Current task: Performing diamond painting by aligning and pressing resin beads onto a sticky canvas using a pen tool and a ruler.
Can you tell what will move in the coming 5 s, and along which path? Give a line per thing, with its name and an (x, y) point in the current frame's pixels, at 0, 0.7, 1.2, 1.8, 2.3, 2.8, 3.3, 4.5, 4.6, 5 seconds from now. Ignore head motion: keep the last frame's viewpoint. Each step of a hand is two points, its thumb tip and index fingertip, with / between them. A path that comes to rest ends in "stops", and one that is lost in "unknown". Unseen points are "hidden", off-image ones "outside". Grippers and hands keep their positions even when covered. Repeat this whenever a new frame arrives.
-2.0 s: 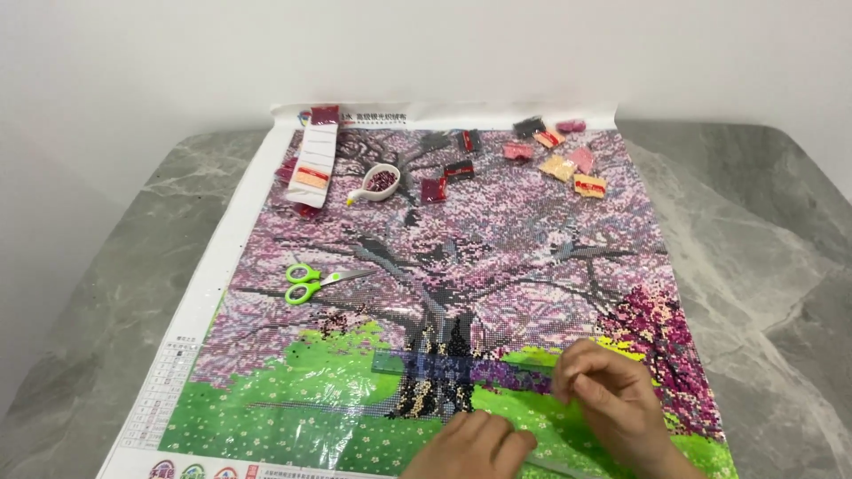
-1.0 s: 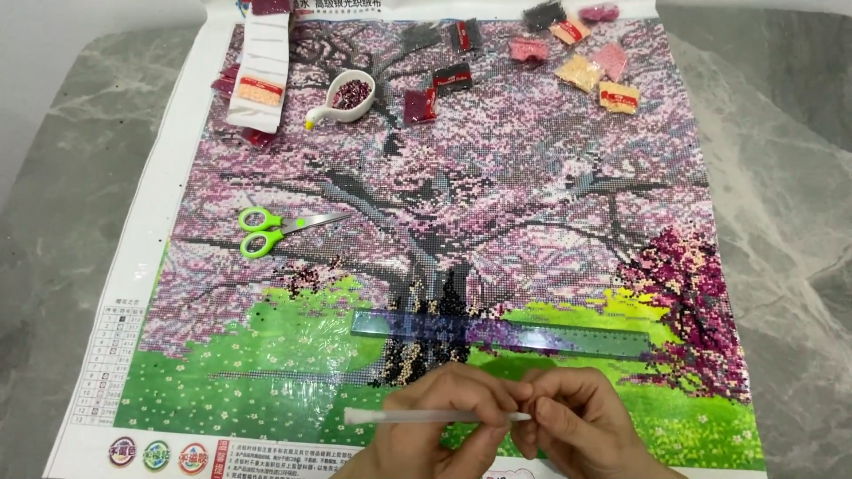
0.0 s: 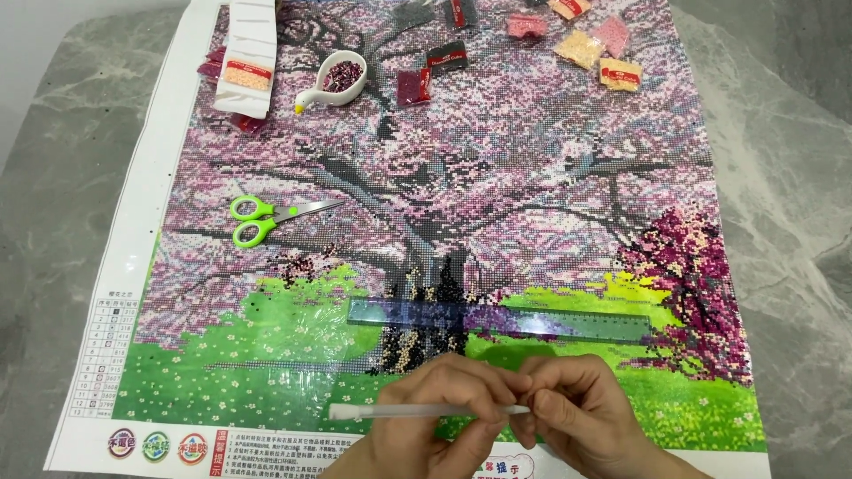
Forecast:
translucent white applicator pen: (429, 411) (429, 404) (434, 405) (431, 398) (440, 401) (439, 401) (445, 409) (442, 404) (441, 404) (451, 372)
left hand: (499, 410)/(493, 412) (498, 410)/(494, 407) (505, 411)/(498, 408) (498, 411)/(492, 410) (505, 416)/(499, 413) (504, 416)/(498, 417) (514, 423)/(505, 422) (506, 418)/(500, 413) (507, 418)/(500, 416) (493, 411)/(489, 401)

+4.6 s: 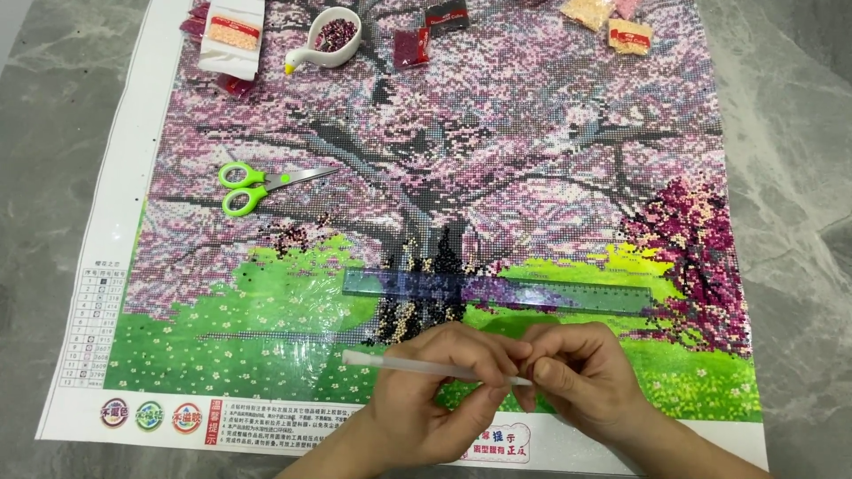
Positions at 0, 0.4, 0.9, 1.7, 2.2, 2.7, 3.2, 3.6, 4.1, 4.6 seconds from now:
translucent white applicator pen: (437, 370) (447, 338) outside outside outside outside outside (424, 363) (435, 361) (438, 364)
left hand: (504, 384)/(497, 382) (489, 377)/(486, 367) outside outside outside outside outside (477, 401)/(482, 391) (483, 399)/(489, 389) (487, 402)/(494, 389)
right hand: (537, 369)/(521, 371) (545, 362)/(525, 369) (546, 358)/(531, 362) (541, 367)/(524, 370) (542, 359)/(527, 363) (535, 364)/(522, 366) (520, 428)/(539, 418) (528, 433)/(529, 403) (531, 421)/(521, 413) (531, 425)/(525, 413)

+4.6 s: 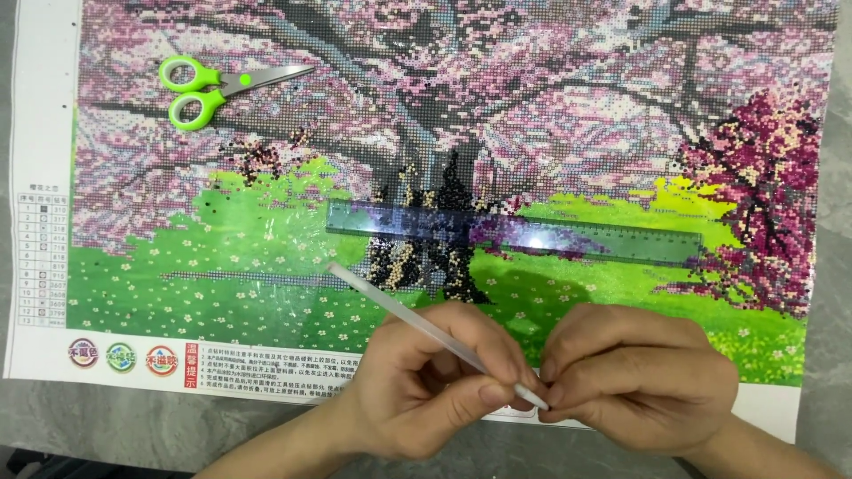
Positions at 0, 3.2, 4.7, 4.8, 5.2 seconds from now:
translucent white applicator pen: (438, 337) (447, 173) stops
left hand: (500, 389)/(510, 371) (479, 187)/(488, 170) stops

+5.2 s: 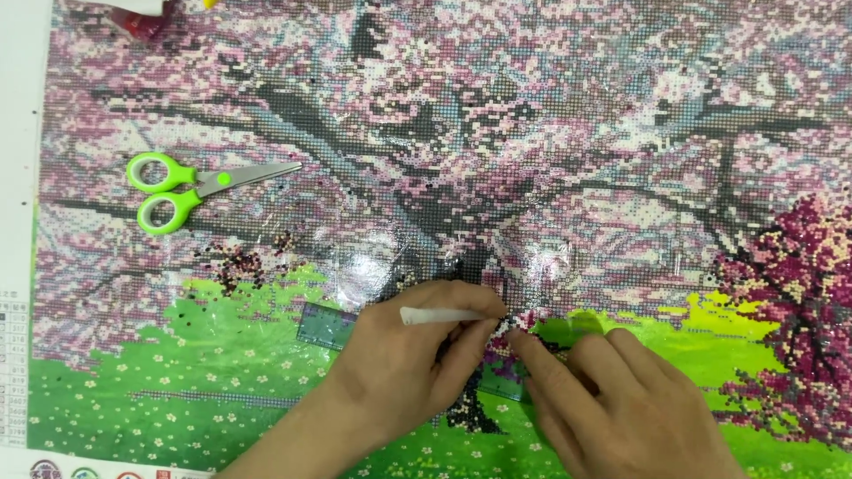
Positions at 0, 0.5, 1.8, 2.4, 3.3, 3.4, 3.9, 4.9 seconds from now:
translucent white applicator pen: (450, 315) (446, 314) (450, 309) (448, 306) (450, 290) (451, 290) (421, 269) (424, 302)
left hand: (485, 325)/(492, 307) (483, 321)/(492, 303) (481, 318)/(496, 304) (479, 323)/(492, 314) (485, 318)/(492, 301) (486, 318)/(493, 301) (477, 315)/(485, 305) (485, 364)/(496, 350)
right hand: (531, 376)/(516, 331) (526, 369)/(511, 323) (524, 370)/(510, 323) (525, 371)/(507, 325) (521, 377)/(510, 332) (521, 376)/(510, 331) (523, 378)/(508, 324) (570, 428)/(582, 369)

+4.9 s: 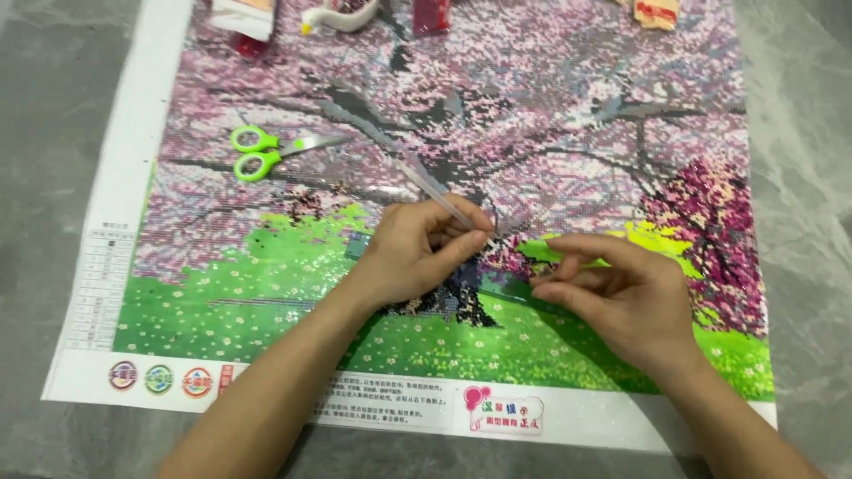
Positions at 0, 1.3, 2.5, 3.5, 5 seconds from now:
translucent white applicator pen: (443, 200) (465, 263) (133, 222) (168, 242) (181, 239)
left hand: (484, 241)/(491, 234) (513, 290)/(522, 283) (214, 232)/(217, 224) (229, 241)/(233, 236) (236, 236)/(239, 237)
right hand: (545, 293)/(550, 245) (540, 306)/(531, 271) (548, 285)/(540, 265) (544, 292)/(537, 271) (540, 296)/(532, 274)

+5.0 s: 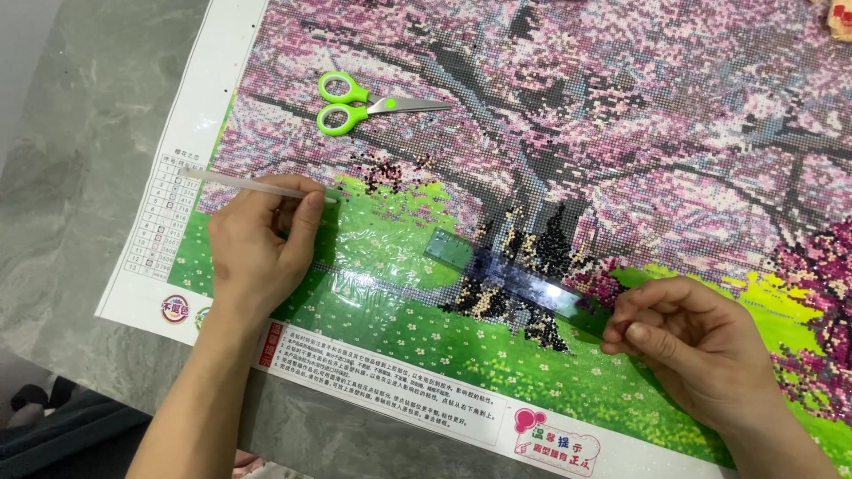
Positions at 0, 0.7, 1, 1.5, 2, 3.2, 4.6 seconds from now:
translucent white applicator pen: (260, 186) (275, 219) (451, 300) (532, 310) (545, 331) (543, 364) (614, 442)
left hand: (315, 195)/(317, 195) (350, 241)/(361, 236) (503, 343)/(517, 343) (585, 354)/(594, 354) (619, 371)/(620, 361) (598, 386)/(601, 401) (603, 423)/(613, 414)
right hand: (632, 334)/(628, 307) (641, 336)/(636, 306) (647, 342)/(649, 324) (629, 352)/(629, 337) (610, 405)/(603, 379) (623, 445)/(613, 425) (616, 440)/(599, 428)

